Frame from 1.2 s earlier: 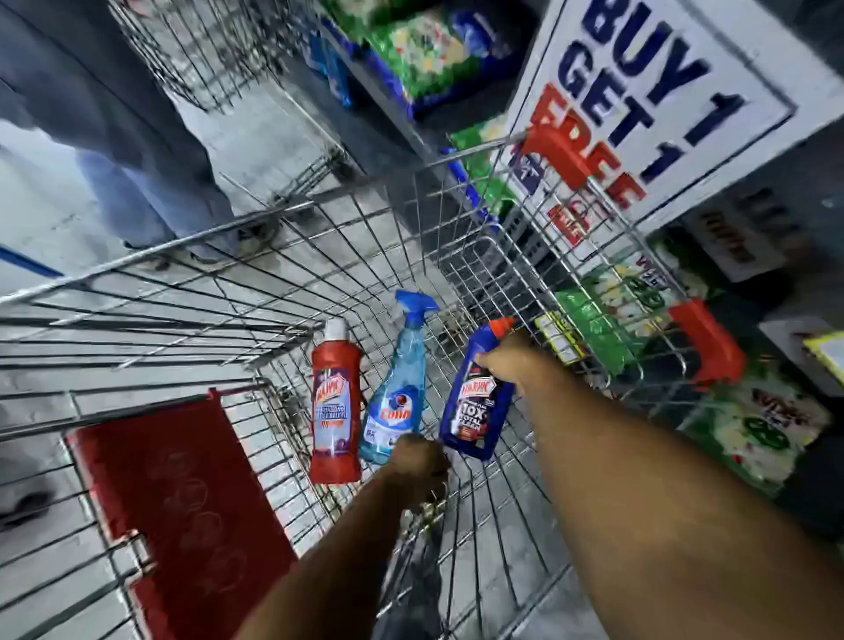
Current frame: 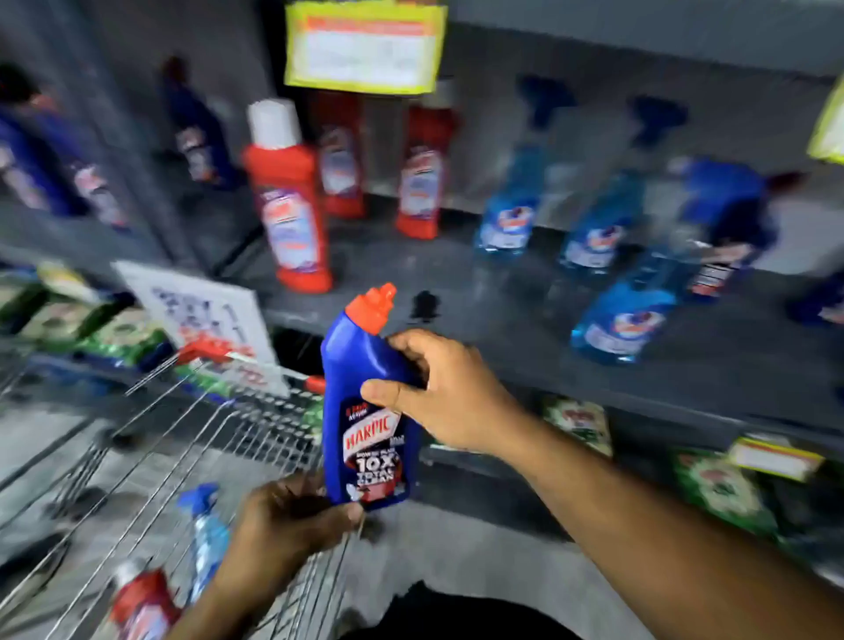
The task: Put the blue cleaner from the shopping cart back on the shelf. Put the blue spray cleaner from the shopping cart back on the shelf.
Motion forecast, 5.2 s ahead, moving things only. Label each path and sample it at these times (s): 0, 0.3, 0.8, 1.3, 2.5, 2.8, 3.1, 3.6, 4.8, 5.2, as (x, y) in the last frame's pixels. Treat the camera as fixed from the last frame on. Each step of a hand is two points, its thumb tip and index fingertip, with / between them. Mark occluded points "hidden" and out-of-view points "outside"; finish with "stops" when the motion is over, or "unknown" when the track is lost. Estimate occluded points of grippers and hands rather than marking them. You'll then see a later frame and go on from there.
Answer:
dark blue Harpic bottle with orange cap: (369, 409) (690, 410) (788, 334) (789, 342) stops
light blue Colin spray bottle: (210, 545) (210, 545) (210, 545) (210, 545) (220, 567) (207, 517) (175, 466) (429, 305) (534, 257) (534, 257)
left hand: (370, 523)/(363, 497) (680, 489)/(659, 471) (759, 385)/(720, 367) (640, 412)/(625, 396) unknown
right hand: (359, 390)/(374, 364) (748, 404)/(749, 359) (835, 330)/(840, 295) (731, 378)/(734, 347) (192, 545)/(224, 522) (171, 499)/(205, 478) (156, 434)/(161, 413) (432, 293)/(425, 246) (527, 305)/(566, 263) (240, 448)/(226, 415)

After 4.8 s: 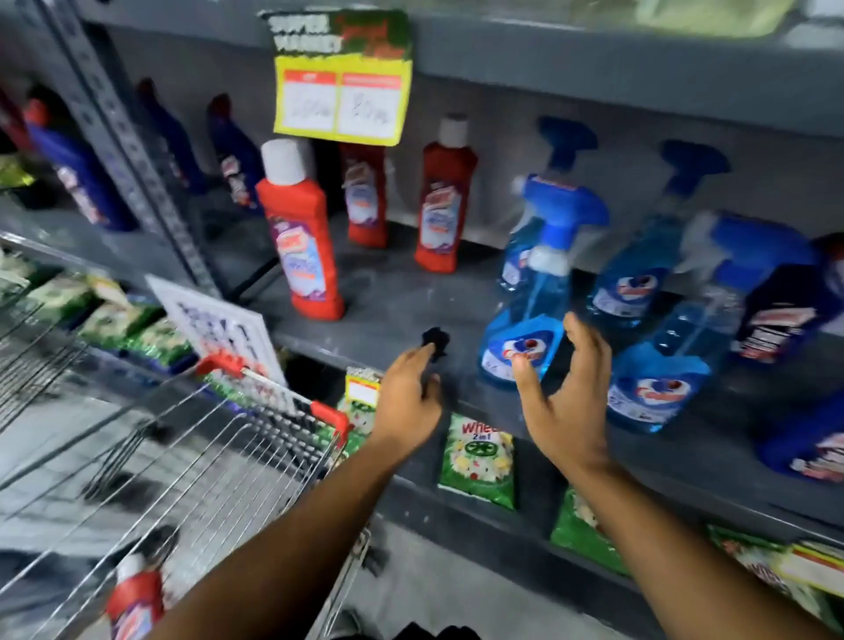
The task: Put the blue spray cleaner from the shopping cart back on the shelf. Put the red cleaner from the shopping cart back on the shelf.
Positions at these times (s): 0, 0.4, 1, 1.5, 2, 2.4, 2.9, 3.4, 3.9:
red Harpic bottle with white cap: (136, 611) (136, 611) outside (113, 581) (267, 314) (383, 272) (394, 273) (419, 272) (412, 271)
left hand: (430, 380)/(433, 352) (90, 600)/(79, 591) outside outside (290, 420)/(276, 393) (400, 346)/(364, 332) (384, 349)/(377, 312) (394, 336)/(386, 304) (471, 387)/(468, 337)
right hand: (519, 359)/(566, 316) (214, 479)/(207, 442) (94, 617)/(136, 588) (102, 547)/(136, 523) (217, 288)/(253, 246) (348, 240)/(378, 206) (387, 344)/(414, 294) (415, 346)/(425, 327) (501, 389)/(536, 360)

